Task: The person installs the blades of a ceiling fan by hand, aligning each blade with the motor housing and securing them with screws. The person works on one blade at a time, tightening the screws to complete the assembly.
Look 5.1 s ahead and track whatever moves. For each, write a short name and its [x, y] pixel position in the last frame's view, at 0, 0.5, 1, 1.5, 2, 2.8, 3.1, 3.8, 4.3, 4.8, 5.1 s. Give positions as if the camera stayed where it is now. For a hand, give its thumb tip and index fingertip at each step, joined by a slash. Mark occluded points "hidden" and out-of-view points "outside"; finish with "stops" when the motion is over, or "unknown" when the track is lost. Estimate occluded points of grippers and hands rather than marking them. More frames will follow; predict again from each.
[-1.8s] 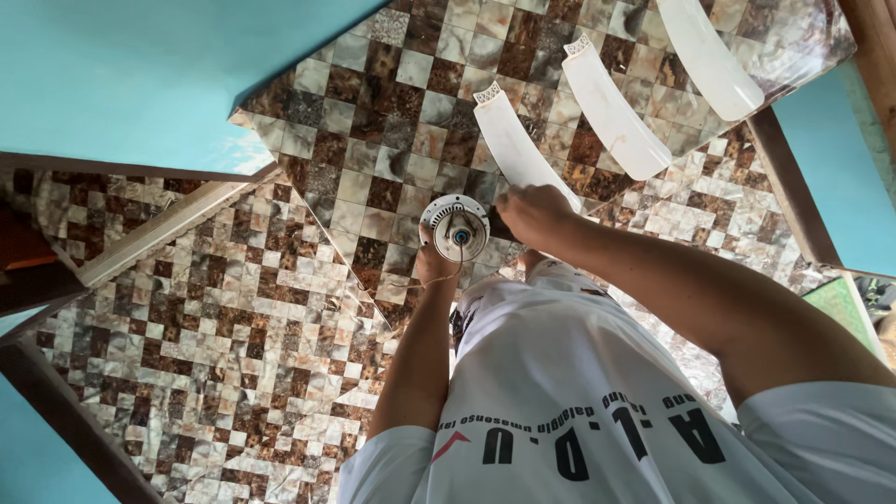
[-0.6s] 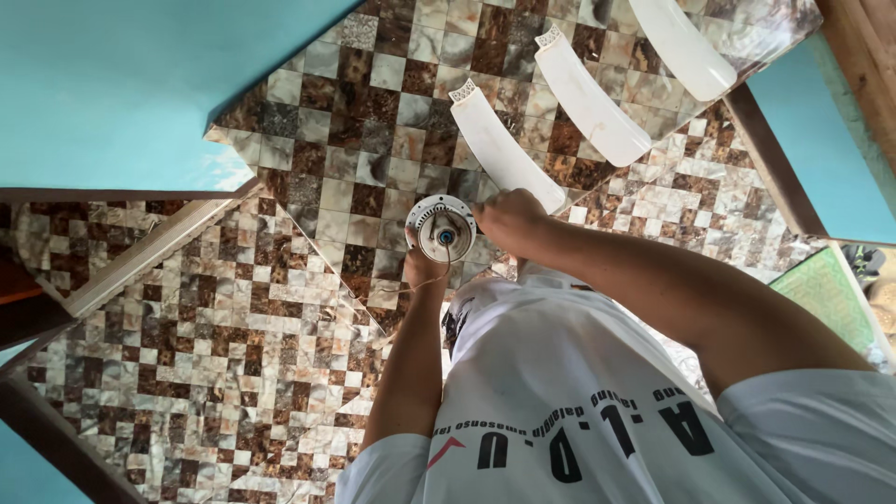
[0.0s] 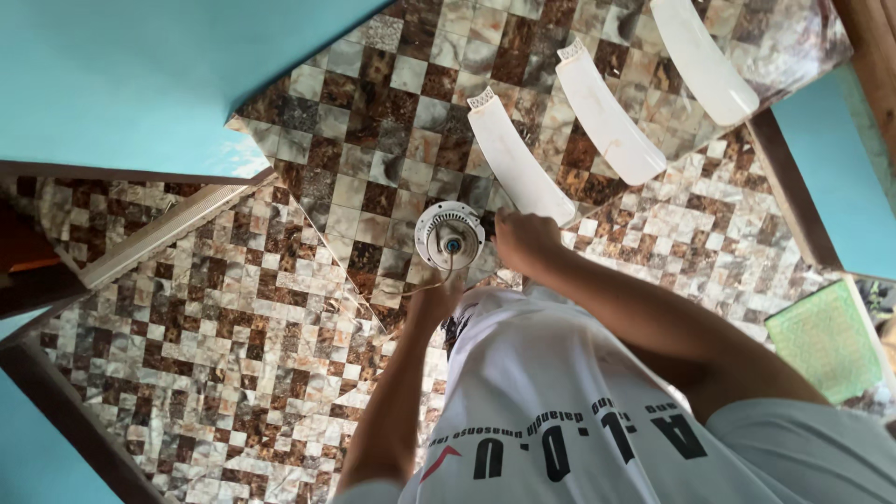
white ceiling fan motor with downrod and canopy: [449, 235] [449, 235] [450, 245] [453, 234] [462, 224] stops
black and yellow screwdriver: [491, 227] [491, 229] [498, 224] [499, 270] [496, 271] [494, 273] [483, 266] [486, 269] [478, 270] [489, 267] [492, 265]
left hand: [462, 281]/[440, 261] [426, 200]/[417, 198] [420, 236]/[415, 229] [432, 252]/[431, 246] [452, 249]/[455, 251] [467, 254]/[469, 253] [467, 254]/[470, 252] [472, 256]/[473, 252] [472, 252]/[474, 251] [465, 252]/[469, 247] [463, 251]/[456, 249]
right hand: [494, 239]/[507, 218] [497, 250]/[511, 235] [503, 239]/[523, 228] [509, 282]/[521, 267] [507, 284]/[522, 272] [505, 288]/[513, 264] [486, 274]/[507, 268] [499, 285]/[510, 270] [499, 287]/[488, 255] [498, 281]/[501, 260] [490, 273]/[512, 263]

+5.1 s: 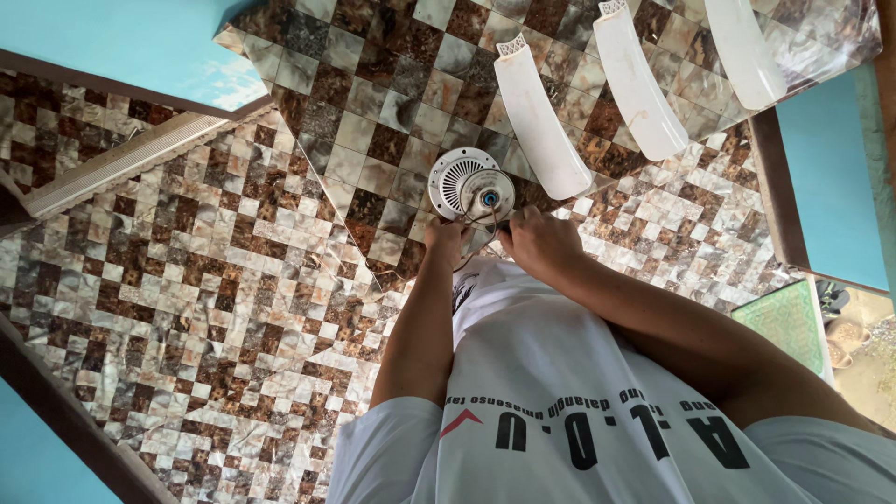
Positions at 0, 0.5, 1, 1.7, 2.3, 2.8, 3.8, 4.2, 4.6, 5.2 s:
white ceiling fan motor with downrod and canopy: [470, 188] [475, 191] [475, 188] [503, 192] [502, 142] [501, 132] [504, 144] [511, 138] [525, 147] [519, 145]
black and yellow screwdriver: [503, 228] [505, 230] [519, 230] [560, 230] [546, 206] [575, 190] [617, 210] [604, 205] [600, 222] [637, 203]
left hand: [461, 217]/[455, 214] [464, 218]/[456, 215] [466, 218]/[440, 209] [486, 184]/[472, 183] [478, 143]/[449, 127] [476, 155]/[422, 144] [482, 171]/[431, 158] [488, 166]/[445, 155] [501, 166]/[457, 150] [495, 166]/[452, 154]
right hand: [500, 236]/[524, 229] [511, 234]/[534, 233] [519, 241]/[538, 224] [560, 238]/[569, 232] [577, 203]/[574, 220] [616, 170]/[599, 190] [646, 229]/[661, 206] [635, 230]/[625, 186] [618, 226]/[610, 206] [645, 183]/[634, 189]

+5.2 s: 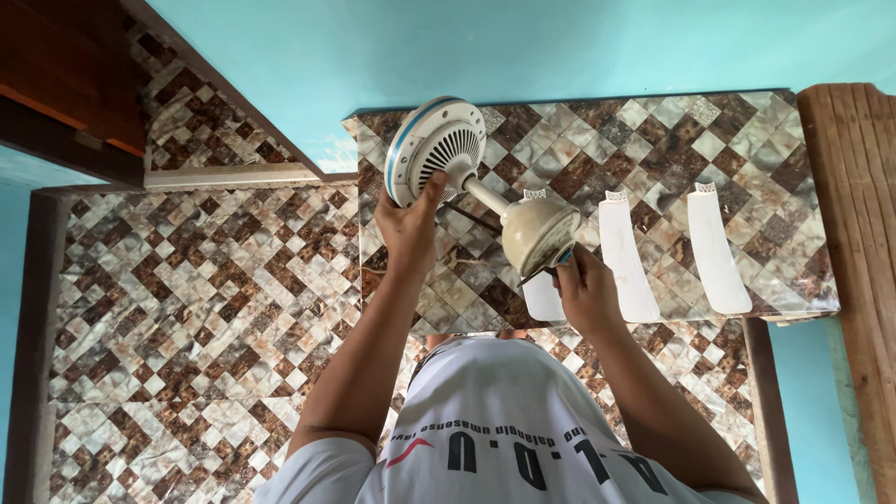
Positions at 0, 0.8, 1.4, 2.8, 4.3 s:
white ceiling fan motor with downrod and canopy: [468, 179] [459, 171] [463, 162] [445, 245] [442, 242]
black and yellow screwdriver: [549, 269] [535, 272] [533, 282] [483, 291] [489, 272]
left hand: [441, 179]/[419, 171] [426, 176]/[411, 168] [428, 167]/[416, 157] [430, 248]/[426, 247] [442, 249]/[414, 218]
right hand: [556, 252]/[552, 260] [529, 286]/[536, 269] [556, 269]/[540, 293] [488, 306]/[499, 289] [489, 291]/[501, 276]

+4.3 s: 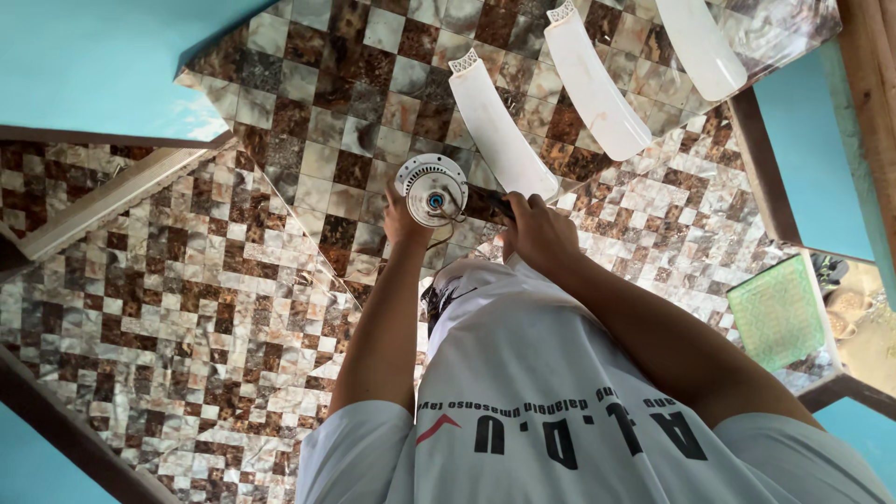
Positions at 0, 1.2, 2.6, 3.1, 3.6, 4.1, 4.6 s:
white ceiling fan motor with downrod and canopy: [433, 190] [434, 199] [438, 202] stops
black and yellow screwdriver: [496, 204] [472, 191] [475, 169] [473, 173] [471, 178] [475, 178] [478, 188]
left hand: [436, 198]/[392, 181] [444, 212]/[420, 173] [443, 212]/[426, 180] [447, 219]/[426, 182] [440, 218]/[424, 183] [447, 220]/[428, 185] [445, 219]/[431, 184]
right hand: [504, 223]/[509, 202] [482, 199]/[490, 192] [472, 160]/[491, 172] [469, 185]/[477, 182] [487, 189]/[486, 175] [471, 163]/[488, 168] [508, 197]/[480, 179]

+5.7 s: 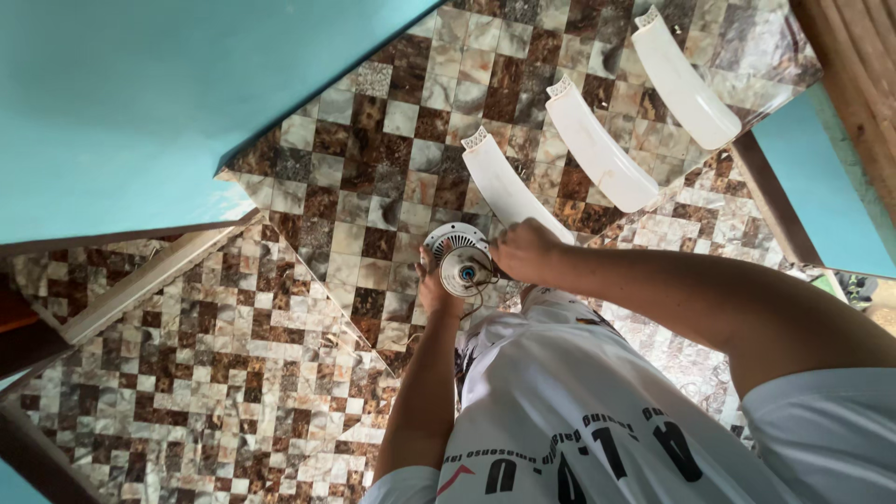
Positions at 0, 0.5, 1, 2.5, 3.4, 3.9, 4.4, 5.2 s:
white ceiling fan motor with downrod and canopy: [459, 258] [463, 256] [470, 263] [455, 265] [456, 257] [454, 248] [421, 236] [447, 231]
black and yellow screwdriver: [491, 248] [509, 260] [507, 255] [510, 270] [518, 263] [511, 258] [509, 264] [507, 245]
left hand: [463, 272]/[447, 239] [448, 265]/[450, 239] [455, 266]/[457, 242] [448, 264]/[449, 239] [432, 271]/[450, 233] [442, 272]/[446, 231] [436, 241]/[413, 229] [443, 250]/[445, 221]
right hand: [519, 255]/[511, 239] [519, 271]/[528, 260] [516, 249]/[518, 267] [514, 281]/[525, 278] [521, 275]/[530, 271] [515, 245]/[510, 267] [511, 276]/[521, 274] [510, 260]/[519, 250]

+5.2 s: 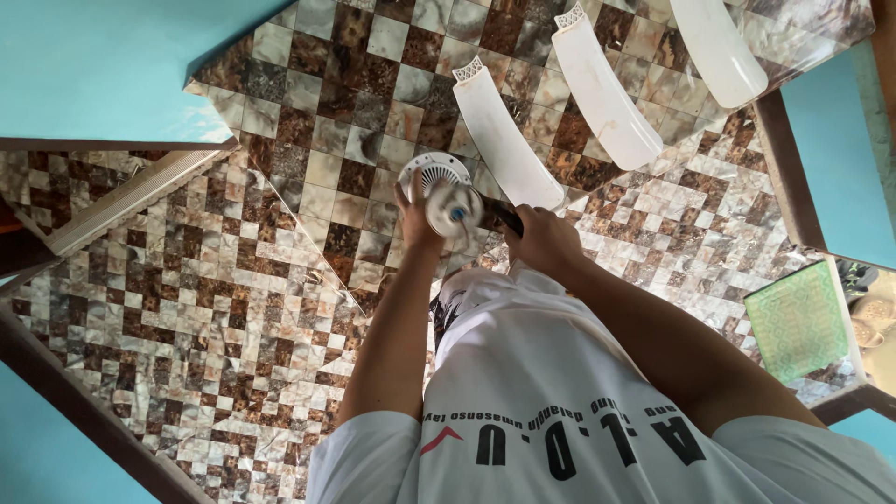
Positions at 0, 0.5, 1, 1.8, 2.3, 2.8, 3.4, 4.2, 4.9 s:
black and yellow screwdriver: [505, 216] [506, 215] [509, 216] [506, 214] [489, 195] [490, 188] [490, 189] [459, 192] [482, 202]
left hand: [438, 213]/[444, 183] [444, 208]/[444, 184] [450, 206]/[445, 182] [447, 200]/[435, 176] [450, 200]/[438, 173] [443, 196]/[437, 179] [446, 191]/[436, 173] [441, 171]/[429, 146] [410, 183]/[398, 163]
right hand: [506, 232]/[517, 223] [508, 233]/[520, 224] [511, 234]/[521, 219] [509, 231]/[513, 212] [512, 218]/[505, 202] [519, 202]/[504, 189] [517, 203]/[503, 189] [476, 207]/[472, 207] [497, 215]/[491, 198]

